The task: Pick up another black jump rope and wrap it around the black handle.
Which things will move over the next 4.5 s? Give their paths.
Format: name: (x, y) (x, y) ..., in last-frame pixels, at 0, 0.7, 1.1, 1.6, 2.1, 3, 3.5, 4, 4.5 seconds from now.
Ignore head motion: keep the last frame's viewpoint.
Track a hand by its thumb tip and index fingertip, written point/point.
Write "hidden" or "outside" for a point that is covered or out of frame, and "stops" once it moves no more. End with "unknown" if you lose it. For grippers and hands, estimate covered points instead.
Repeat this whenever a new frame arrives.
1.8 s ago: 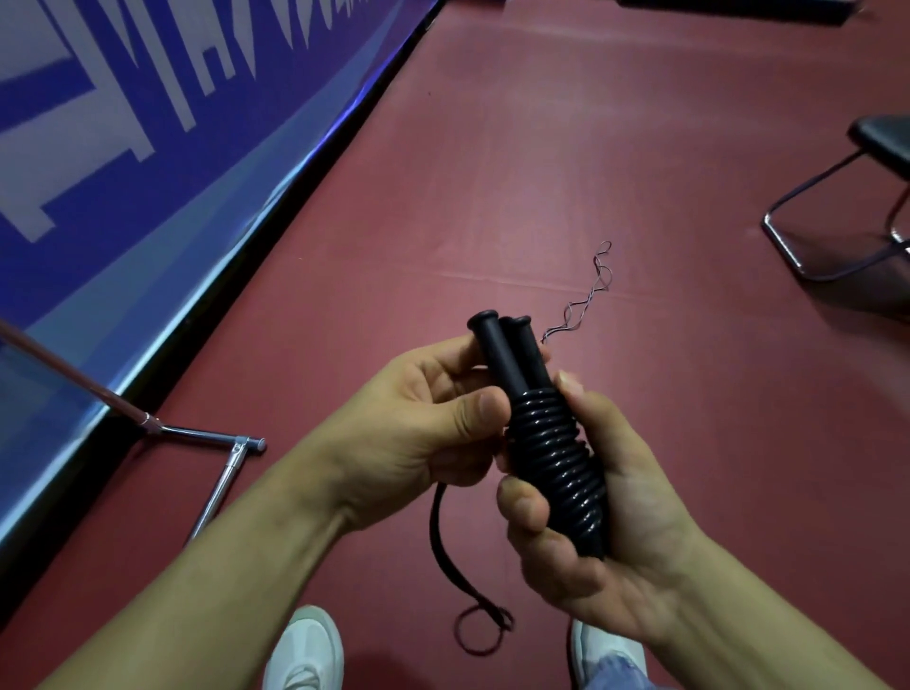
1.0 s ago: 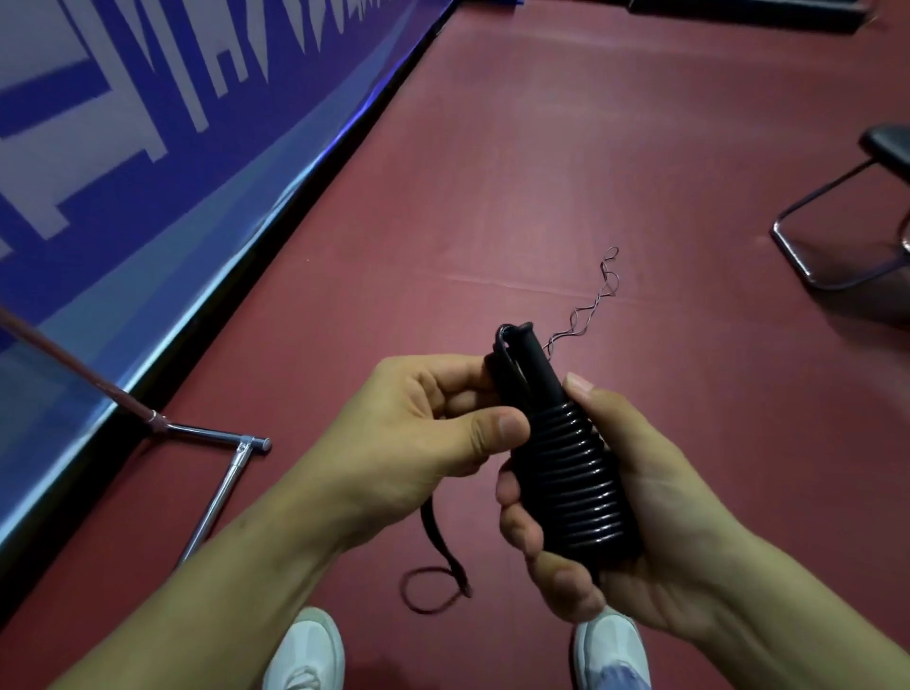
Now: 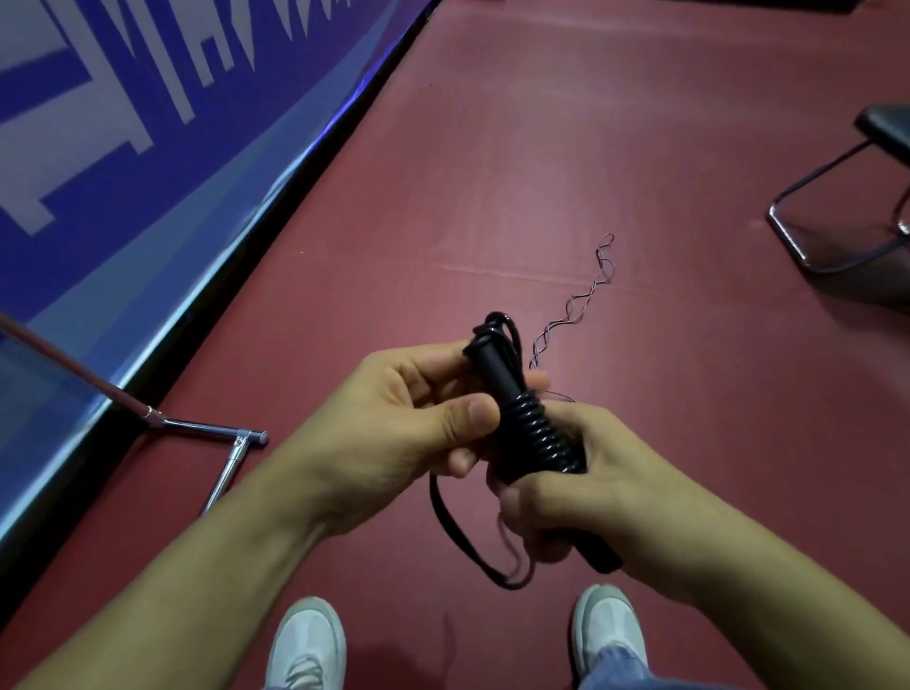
black jump rope with black handles: (536, 438) (531, 444) (508, 431) (541, 428) (514, 424) (514, 432) (523, 418) (531, 410) (528, 427)
left hand: (518, 419)/(533, 370) (503, 405)/(511, 399) (496, 396)/(494, 391) (502, 387)/(506, 382) (485, 387)/(486, 378) (494, 385)/(499, 382) (482, 382)/(499, 372) (507, 376)/(465, 402) (503, 376)/(456, 414)
right hand: (506, 505)/(479, 473) (477, 467)/(497, 463) (469, 472)/(473, 453) (520, 472)/(474, 465) (447, 467)/(513, 429) (486, 471)/(497, 451) (476, 424)/(545, 452) (494, 426)/(539, 440) (485, 443)/(511, 446)

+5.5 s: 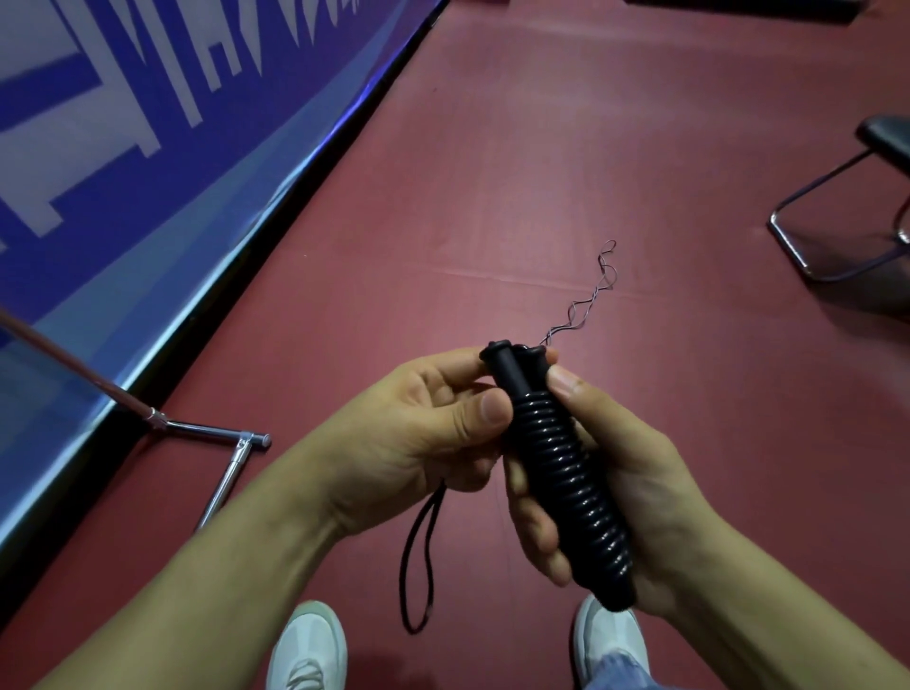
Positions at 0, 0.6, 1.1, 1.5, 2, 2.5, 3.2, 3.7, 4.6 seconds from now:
black jump rope with black handles: (559, 469) (534, 459) (538, 459) (543, 450) (542, 417) (563, 407) (544, 419) (546, 445) (534, 455)
left hand: (520, 407)/(554, 368) (500, 394)/(503, 400) (526, 381)/(521, 384) (508, 390)/(509, 381) (496, 394)/(504, 344) (494, 376)/(491, 390) (503, 390)/(489, 417) (529, 396)/(549, 406) (514, 393)/(553, 376)
right hand: (533, 362)/(508, 483) (509, 386)/(470, 450) (533, 356)/(480, 468) (528, 351)/(478, 448) (504, 457)/(514, 437) (522, 434)/(535, 428) (506, 460)/(525, 449) (510, 488)/(454, 498) (511, 509)/(511, 476)

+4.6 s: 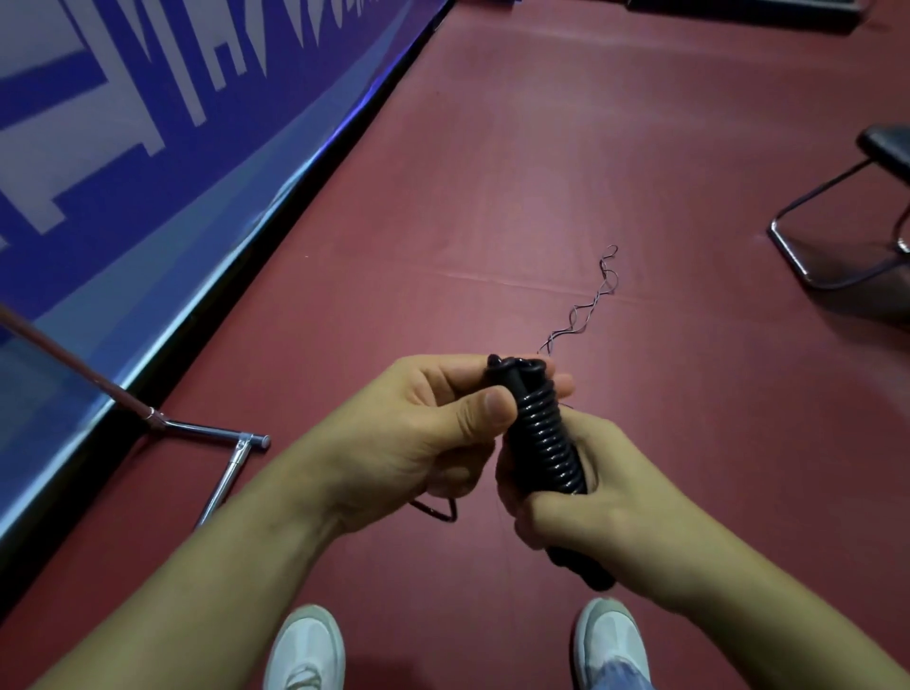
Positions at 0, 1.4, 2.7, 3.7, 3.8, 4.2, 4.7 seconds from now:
black jump rope with black handles: (546, 461) (541, 478) (561, 494) (549, 491) (553, 488) (557, 488) (572, 509)
left hand: (529, 399)/(566, 382) (503, 383)/(517, 395) (502, 402)/(556, 385) (490, 407)/(497, 400) (498, 405)/(491, 409) (502, 373)/(479, 438) (520, 394)/(540, 393)
right hand: (522, 516)/(522, 482) (506, 426)/(470, 470) (533, 387)/(505, 511) (549, 364)/(491, 455) (557, 359)/(491, 457) (554, 377)/(503, 471) (544, 392)/(513, 520)

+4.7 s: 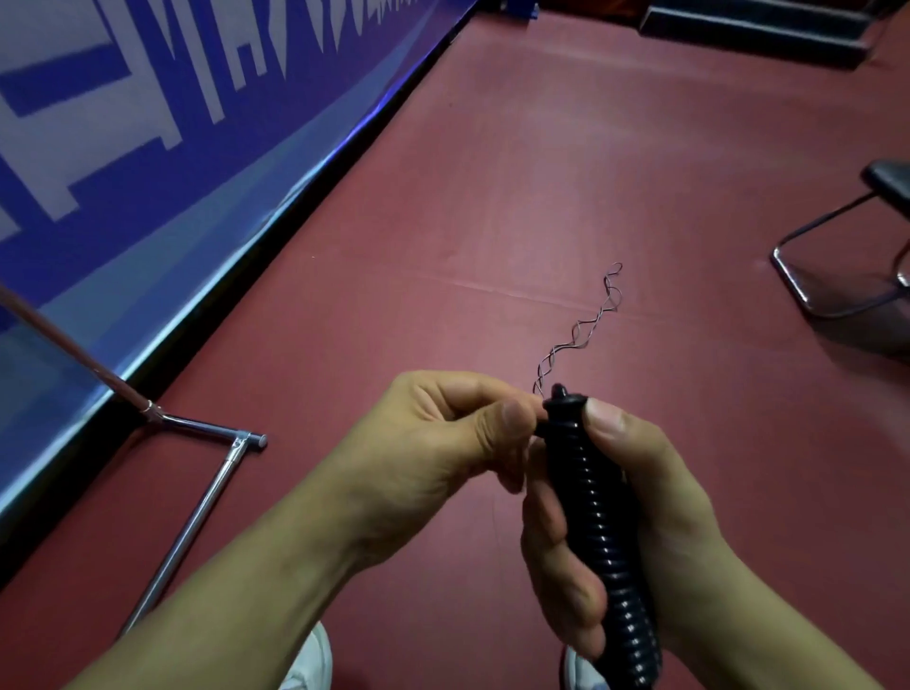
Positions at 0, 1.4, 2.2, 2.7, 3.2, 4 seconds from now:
black jump rope with black handles: (599, 529) (563, 500) hidden hidden hidden (561, 492)
left hand: (551, 411)/(563, 409) (518, 404)/(522, 374) unknown
right hand: (577, 411)/(536, 537) (639, 384)/(538, 459) unknown

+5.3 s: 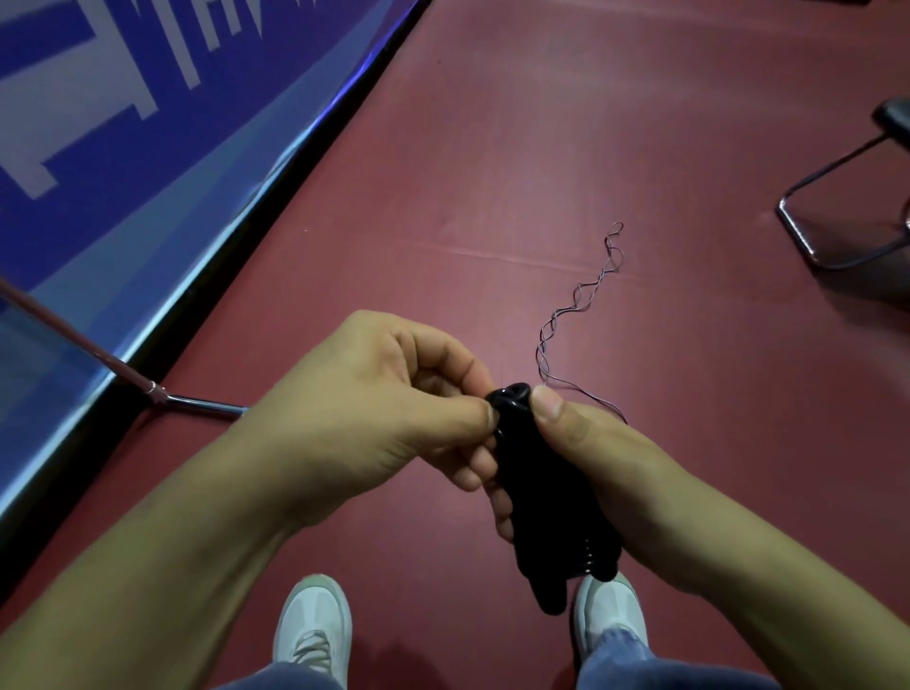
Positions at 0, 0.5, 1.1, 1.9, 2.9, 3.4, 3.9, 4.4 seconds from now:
black jump rope with black handles: (549, 495) (528, 490) (529, 496) (536, 481) (540, 488) (528, 492) (528, 479) (535, 474)
left hand: (488, 420)/(493, 416) (480, 393)/(487, 395) (478, 423)/(483, 400) (486, 408)/(502, 371) (489, 432)/(498, 402) (476, 431)/(470, 401) (476, 394)/(478, 393) (501, 382)/(503, 375)
right hand: (512, 395)/(468, 466) (500, 385)/(469, 451) (489, 408)/(480, 449) (486, 386)/(490, 428) (510, 405)/(489, 443) (490, 409)/(476, 429) (486, 395)/(481, 432) (502, 380)/(486, 437)

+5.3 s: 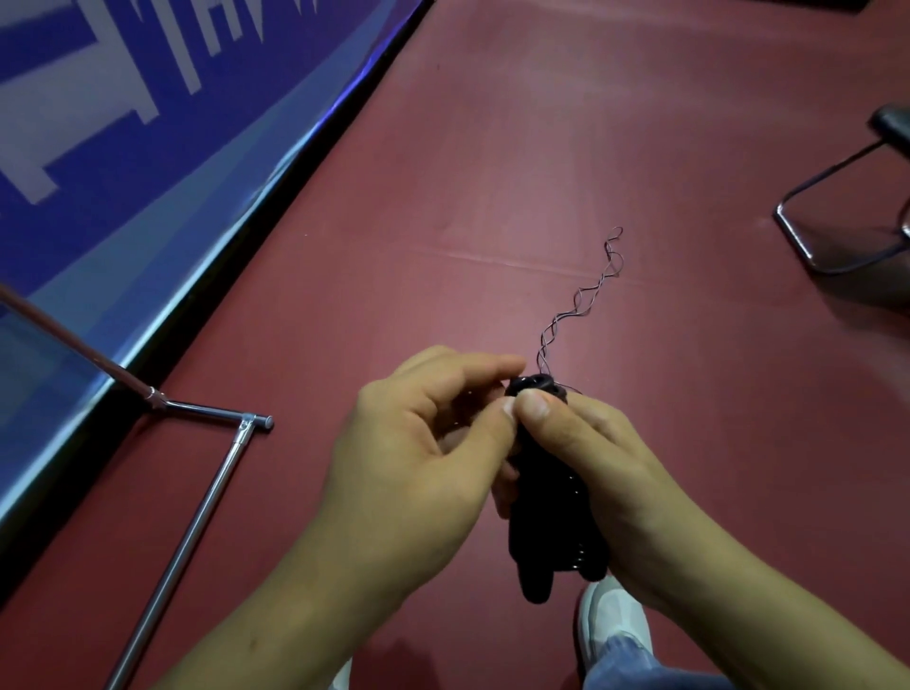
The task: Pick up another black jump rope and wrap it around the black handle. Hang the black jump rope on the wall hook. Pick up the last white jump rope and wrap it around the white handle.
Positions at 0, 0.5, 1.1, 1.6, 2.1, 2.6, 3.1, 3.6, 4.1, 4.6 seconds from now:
black jump rope with black handles: (549, 495) (561, 531) (560, 520) (557, 522) (539, 528) (393, 522) hidden hidden hidden hidden
left hand: (516, 401)/(535, 361) (505, 419)/(497, 428) (485, 400)/(480, 437) (512, 399)/(481, 445) (467, 389)/(446, 438) (310, 317)/(311, 347) unknown
right hand: (516, 400)/(503, 451) (512, 409)/(489, 502) (523, 367)/(482, 476) (500, 394)/(479, 480) (469, 419)/(463, 489) (281, 303)/(277, 377) unknown

